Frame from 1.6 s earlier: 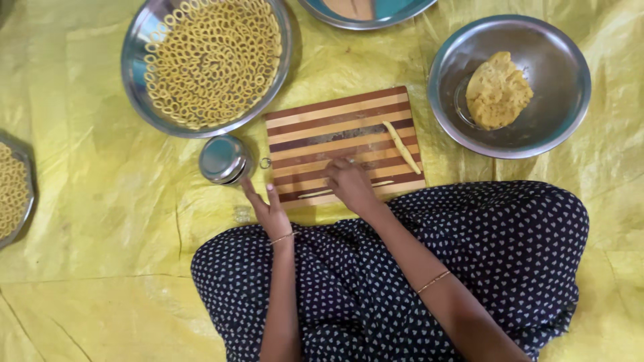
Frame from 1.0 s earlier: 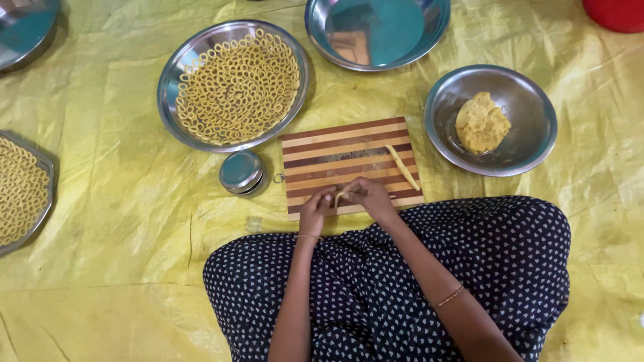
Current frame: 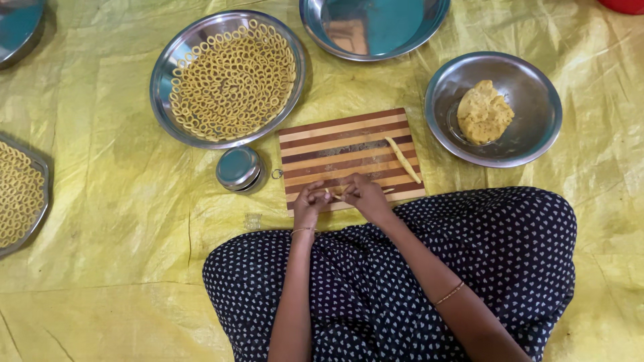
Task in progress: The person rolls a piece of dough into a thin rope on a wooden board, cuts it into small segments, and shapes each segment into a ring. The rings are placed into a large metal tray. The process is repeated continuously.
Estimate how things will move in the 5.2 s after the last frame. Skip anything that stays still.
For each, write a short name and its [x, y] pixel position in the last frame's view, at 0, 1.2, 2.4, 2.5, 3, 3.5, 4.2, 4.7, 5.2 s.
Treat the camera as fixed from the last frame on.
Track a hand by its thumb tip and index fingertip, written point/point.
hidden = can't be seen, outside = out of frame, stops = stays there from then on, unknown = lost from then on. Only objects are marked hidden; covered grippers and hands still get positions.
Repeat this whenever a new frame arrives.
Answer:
thin dough rope: [347, 196] [351, 191] [380, 192] [381, 192] [345, 189] [342, 187] [343, 191] [336, 191] [335, 204]
small dough ring: hidden [324, 188] [314, 191] [314, 191] [302, 186] hidden hidden hidden hidden
left hand: [330, 196]/[324, 183] [322, 194]/[322, 177] [314, 193]/[308, 182] [313, 192]/[308, 182] [302, 186]/[301, 184] [255, 129]/[260, 120] [260, 132]/[260, 119] [318, 209]/[319, 193] [330, 207]/[329, 198]
right hand: [344, 198]/[344, 184] [346, 192]/[344, 181] [343, 199]/[334, 186] [344, 199]/[335, 186] [345, 193]/[337, 177] [346, 186]/[338, 175] [346, 188]/[340, 178] [346, 197]/[347, 189] [339, 208]/[341, 201]

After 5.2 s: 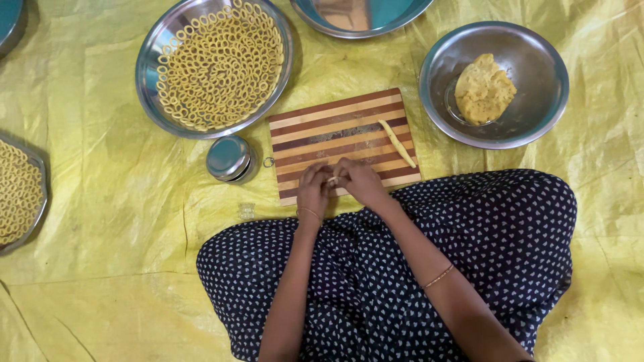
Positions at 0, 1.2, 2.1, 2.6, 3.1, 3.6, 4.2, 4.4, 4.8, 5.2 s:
thin dough rope: [334, 179] [330, 172] [351, 147] [352, 176] [333, 150] [336, 161] [339, 173] [344, 173] [343, 139] [344, 173]
left hand: [328, 182]/[328, 173] [301, 180]/[306, 170] [347, 120]/[318, 99] [364, 174]/[341, 151] [350, 125]/[323, 106] [367, 154]/[347, 131] [374, 176]/[355, 148] [356, 170]/[329, 149] [339, 109]/[310, 93] [320, 167]/[287, 156]
right hand: [337, 183]/[339, 176] [353, 168]/[352, 167] [370, 143]/[369, 132] [367, 141]/[366, 131] [368, 142]/[366, 131] [371, 138]/[371, 128] [374, 137]/[373, 128] [372, 138]/[372, 129] [372, 137]/[373, 128] [361, 145]/[360, 134]

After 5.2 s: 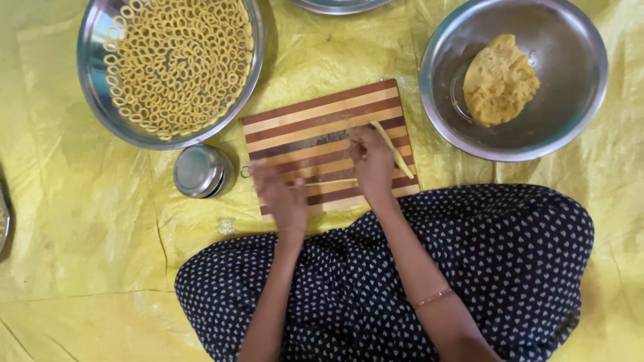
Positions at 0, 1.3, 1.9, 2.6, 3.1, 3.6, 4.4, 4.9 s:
thin dough rope: [330, 182] [320, 178] [316, 185] [323, 187] [332, 191] [321, 186] [313, 178] [312, 178]
small dough ring: hidden hidden hidden hidden [315, 186] [305, 176] [293, 180] [289, 186]
left hand: [302, 173]/[263, 160] [319, 200]/[324, 192] [303, 185]/[304, 180] [312, 190]/[312, 181] [312, 193]/[314, 186] [301, 181]/[307, 178] [288, 185]/[294, 180] [278, 187]/[294, 182]
right hand: [350, 148]/[349, 134] [324, 182]/[321, 178] [324, 190]/[321, 185] [320, 190]/[318, 188] [322, 191]/[316, 189] [325, 181]/[310, 165] [326, 187]/[313, 175] [326, 186]/[314, 177]

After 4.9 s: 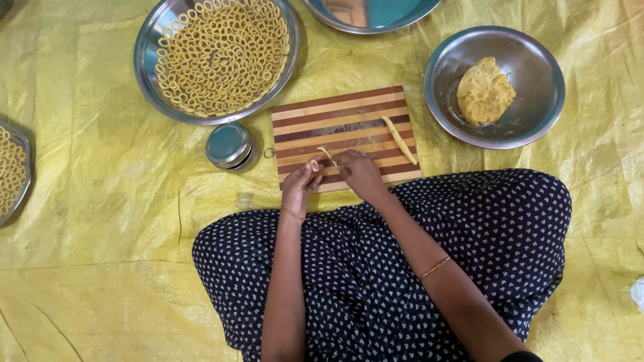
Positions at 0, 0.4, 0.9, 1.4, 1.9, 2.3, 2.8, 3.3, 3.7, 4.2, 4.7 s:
thin dough rope: [333, 162] [333, 162] [332, 163] [332, 164] [333, 165] [332, 164] [332, 175] stops
large round steel tray of dough rings: [216, 54] [216, 54] [216, 54] [216, 54] [216, 54] [216, 54] [216, 54] [216, 54] [216, 54] [225, 76] [219, 83]
small dough ring: [314, 165] [313, 166] [308, 178] [304, 182] [270, 160] [245, 144] [218, 126] [222, 128] hidden hidden hidden
left hand: [306, 163]/[318, 164] [307, 164]/[315, 167] [298, 162]/[311, 162] [308, 170]/[304, 178] [307, 169]/[307, 175] [292, 153]/[292, 158] [225, 123]/[221, 123] [231, 127]/[226, 128] [203, 127]/[205, 122] [194, 146]/[197, 148] [275, 148]/[250, 126]

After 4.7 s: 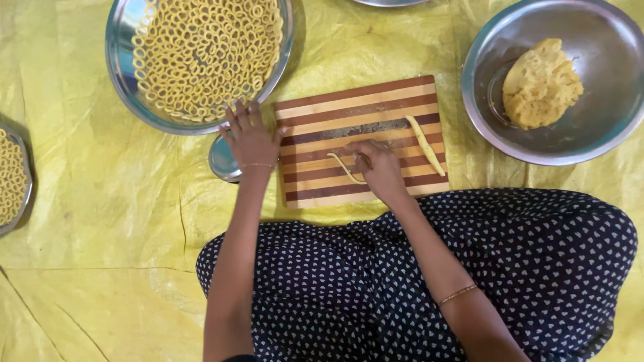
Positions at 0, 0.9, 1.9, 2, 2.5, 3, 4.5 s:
left hand: [281, 128]/[249, 103] [254, 79]/[260, 72] [264, 84]/[264, 76] [261, 83]/[262, 76] [264, 77]/[259, 77] [270, 74]/[266, 73] [313, 175]/[320, 161]
right hand: [360, 160]/[350, 147] [363, 159]/[352, 143] [359, 161]/[349, 147] [359, 163]/[349, 147] [357, 163]/[350, 147] [356, 164]/[348, 148] [371, 162]/[370, 154]

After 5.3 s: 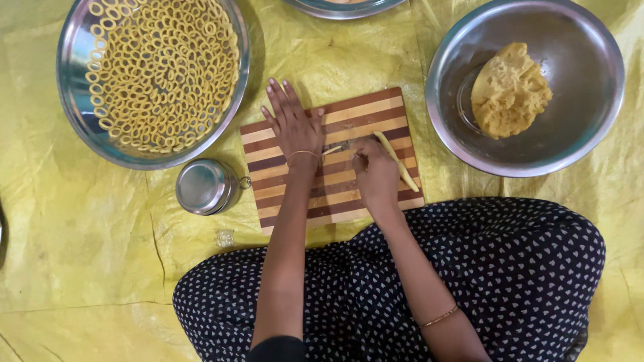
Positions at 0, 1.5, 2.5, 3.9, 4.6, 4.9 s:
thin dough rope: [324, 153] [314, 207] [321, 202] [322, 210] [321, 214] [329, 213]
left hand: [319, 107]/[283, 84] [331, 200]/[296, 179] [313, 199]/[320, 188] [315, 205]/[315, 197] [313, 212]/[312, 202] [307, 205]/[309, 196]
right hand: [355, 159]/[356, 146] [339, 187]/[334, 176] [327, 198]/[323, 192] [326, 207]/[325, 198] stops

